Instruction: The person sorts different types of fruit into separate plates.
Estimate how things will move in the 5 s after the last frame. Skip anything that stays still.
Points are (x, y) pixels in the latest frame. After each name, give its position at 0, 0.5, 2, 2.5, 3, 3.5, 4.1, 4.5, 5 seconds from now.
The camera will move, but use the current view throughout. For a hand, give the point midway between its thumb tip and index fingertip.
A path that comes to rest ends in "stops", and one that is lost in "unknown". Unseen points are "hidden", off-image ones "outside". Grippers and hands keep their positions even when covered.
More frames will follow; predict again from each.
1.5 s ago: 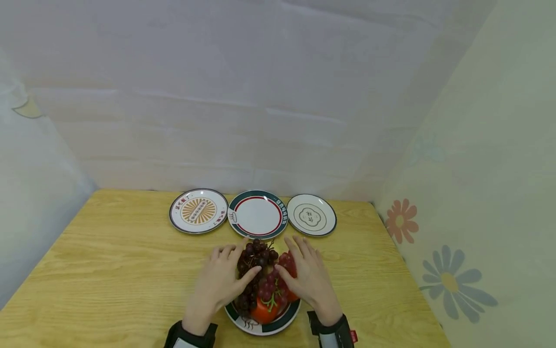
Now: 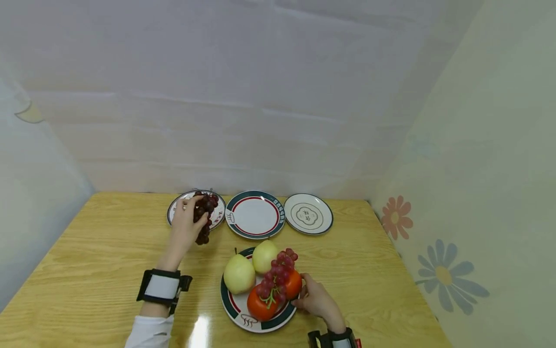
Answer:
dark purple grape bunch: (204, 215) (192, 212) (182, 213) stops
red grape bunch: (278, 275) (278, 275) (284, 266) (283, 264) (258, 221) (214, 193) (206, 202) (205, 209) (205, 209)
left hand: (210, 205) (194, 198) (302, 275) (296, 276) (266, 221) (225, 195) (220, 204) (250, 240) (250, 281)

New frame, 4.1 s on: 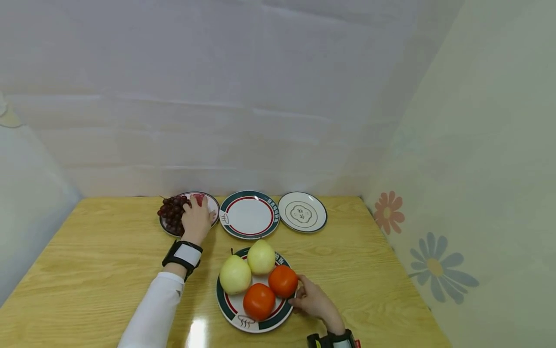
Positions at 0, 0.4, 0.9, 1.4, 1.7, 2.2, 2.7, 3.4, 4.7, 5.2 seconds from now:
pale yellow pear: (235, 275) (235, 275) (237, 277) (232, 258) (237, 217) (236, 215) (243, 214) (233, 210) stops
pale yellow pear: (261, 257) (261, 257) (261, 257) (261, 257) (261, 257) (261, 257) (261, 257) (263, 259) (254, 221) (251, 221)
left hand: (214, 206) (246, 241) (247, 282) (241, 261) (245, 220) (244, 215) (255, 214) (270, 262) (255, 221) (237, 259)

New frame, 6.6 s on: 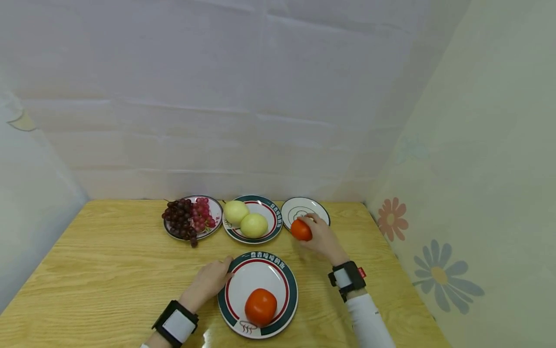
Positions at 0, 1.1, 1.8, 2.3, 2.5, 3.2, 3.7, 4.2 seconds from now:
red-orange tomato: (302, 229) (311, 224) (318, 222) stops
red-orange tomato: (261, 306) (261, 306) (261, 306) (260, 308) (268, 288) (301, 222) (298, 217) (297, 217)
right hand: (303, 232) (308, 223) (252, 304) (259, 316) (266, 293) (301, 223) (299, 217) (297, 214)

